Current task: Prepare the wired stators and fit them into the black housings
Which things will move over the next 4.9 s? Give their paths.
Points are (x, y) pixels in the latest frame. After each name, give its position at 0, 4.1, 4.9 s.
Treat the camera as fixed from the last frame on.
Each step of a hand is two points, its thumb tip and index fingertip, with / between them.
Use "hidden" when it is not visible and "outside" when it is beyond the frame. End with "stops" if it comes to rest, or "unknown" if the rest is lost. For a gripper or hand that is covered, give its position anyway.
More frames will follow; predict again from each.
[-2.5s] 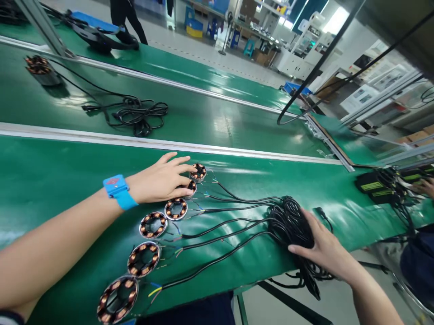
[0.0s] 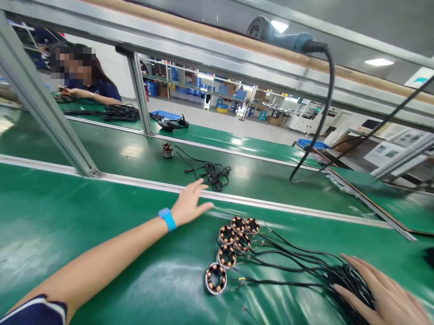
large bundle of black cables: (353, 289) outside outside
pair of stators with coiled black cords: (212, 174) hidden (232, 199)

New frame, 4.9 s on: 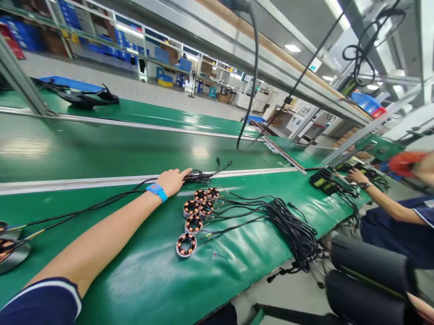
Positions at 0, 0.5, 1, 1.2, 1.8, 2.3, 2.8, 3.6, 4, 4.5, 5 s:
copper-wound stator: (212, 194) (212, 194) (212, 194) (212, 194) (213, 192) (237, 168) (220, 178) (250, 174) stops
copper-wound stator: (201, 195) (201, 195) (201, 195) (201, 195) (201, 195) (201, 195) (201, 195) (201, 195) (207, 190) (231, 168) (221, 178)
black housing with green stripes: (291, 284) (195, 159) (172, 172) (173, 170) (194, 165) (220, 174) (221, 179) (251, 173) stops
black housing with green stripes: (272, 296) (195, 183) (166, 193) (170, 195) (170, 195) (170, 195) (170, 195) (175, 191) (179, 192) (216, 180) (218, 183)
black housing with green stripes: outside (190, 214) (161, 218) stops
pair of stators with coiled black cords: (190, 177) (116, 211) (128, 220) stops
left hand: (184, 180)/(190, 169) (134, 203)/(132, 200) (147, 179)/(150, 172) (171, 170)/(176, 160) (188, 176)/(195, 155) (215, 185)/(219, 173) (217, 191)/(220, 177) (173, 197)/(183, 185) (174, 201)/(189, 182) (214, 188)/(223, 160) (216, 195)/(216, 179)

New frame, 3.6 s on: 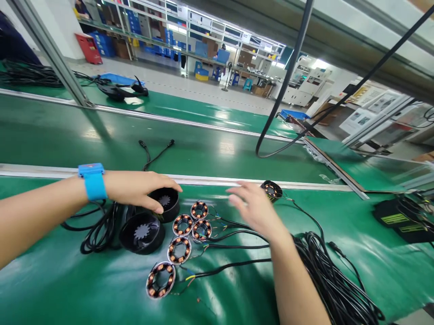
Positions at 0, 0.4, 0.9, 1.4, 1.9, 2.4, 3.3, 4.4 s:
copper-wound stator: (199, 210) (211, 202) (241, 185) (229, 192) (223, 195) (233, 193) (255, 188) hidden
copper-wound stator: (201, 229) (201, 229) (201, 229) (201, 229) (201, 229) (201, 229) (222, 200) (241, 191)
black housing with green stripes: (163, 202) (167, 205) (221, 196) (224, 198) (219, 200) (247, 196) (264, 194) (264, 194)
black housing with green stripes: (142, 233) (142, 233) (142, 233) (142, 233) (142, 233) (142, 234) (213, 209) (239, 195)
left hand: (161, 210)/(180, 193) (162, 214)/(187, 191) (218, 203)/(236, 167) (221, 212)/(225, 190) (214, 210)/(224, 187) (134, 244)/(155, 214) (217, 225)/(223, 197) (207, 212)/(210, 187)
right hand: (229, 196)/(227, 192) (206, 203)/(209, 205) (239, 189)/(239, 191) (223, 196)/(231, 184) (219, 207)/(226, 188) (243, 200)/(243, 184) (221, 207)/(221, 203) (229, 197)/(246, 182)

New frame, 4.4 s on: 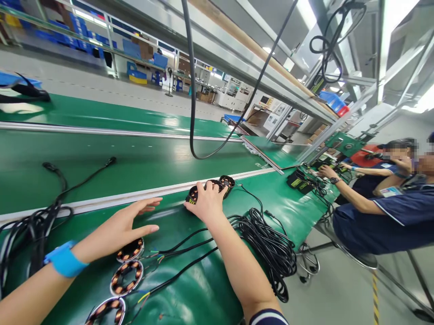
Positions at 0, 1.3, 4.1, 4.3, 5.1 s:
copper-wound stator: (195, 194) (245, 186) hidden hidden hidden
black housing with green stripes: (195, 198) (241, 189) hidden hidden hidden
black housing with green stripes: hidden hidden hidden (366, 313) (179, 182)
black housing with green stripes: hidden hidden hidden outside (165, 201)
black housing with green stripes: hidden hidden hidden outside (148, 210)
pair of stators with coiled black cords: (31, 237) (31, 237) (31, 237) (31, 237) (9, 280)
left hand: (158, 224)/(160, 198) (153, 227)/(158, 214) outside outside (72, 251)/(57, 260)
right hand: (184, 203)/(198, 184) (263, 173)/(270, 173) unknown

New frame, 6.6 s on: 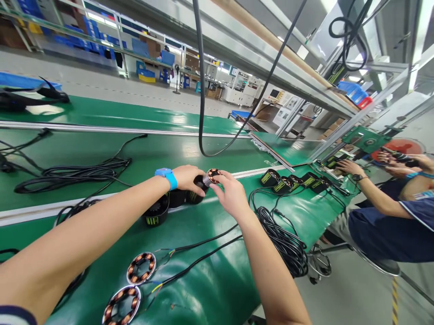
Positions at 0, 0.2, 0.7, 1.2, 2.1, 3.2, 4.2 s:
copper-wound stator: (212, 176) (205, 180) (198, 184) (231, 180) (248, 177) (248, 177) hidden
copper-wound stator: (141, 268) (141, 268) (141, 268) (141, 268) (205, 200) (190, 202) (236, 183)
copper-wound stator: (122, 307) (122, 307) (122, 307) (122, 307) (122, 307) (122, 307) (169, 238)
black housing with green stripes: (199, 188) (197, 192) (196, 192) (229, 184) (245, 181) (245, 181) hidden
black housing with green stripes: (177, 198) (177, 198) (177, 198) (174, 191) (188, 198) (188, 207) (232, 188)
black housing with green stripes: (156, 211) (156, 211) (156, 211) (156, 211) (156, 211) (156, 211) (165, 220)
left hand: (203, 194)/(204, 179) (195, 198)/(205, 180) (194, 198)/(201, 183) (184, 184)/(187, 167) (184, 208)/(204, 171) (174, 205)/(183, 159) (169, 239)/(172, 209)
right hand: (213, 184)/(210, 178) (206, 188)/(203, 183) (194, 195)/(202, 178) (227, 184)/(234, 175) (203, 211)/(202, 205) (186, 216)/(194, 196) (160, 255)/(169, 218)

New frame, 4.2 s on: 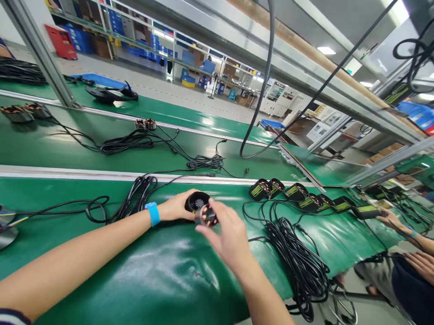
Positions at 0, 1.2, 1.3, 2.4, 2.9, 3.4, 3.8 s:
black housing with green stripes: (197, 205) (204, 217) (204, 217) (271, 187) stops
pair of stators with coiled black cords: (144, 125) (144, 125) (144, 125) (179, 129) (186, 132) (194, 129) (203, 127)
left hand: (200, 220)/(204, 196) (202, 232)/(211, 210) (201, 233)/(211, 206) (179, 136)/(176, 129) (186, 137)/(182, 130) unknown
right hand: (196, 228)/(206, 201) (196, 228)/(206, 209) (199, 222)/(209, 206) (233, 188)/(235, 183) (216, 167)/(220, 158) (215, 138)/(214, 139) (219, 143)/(217, 144)

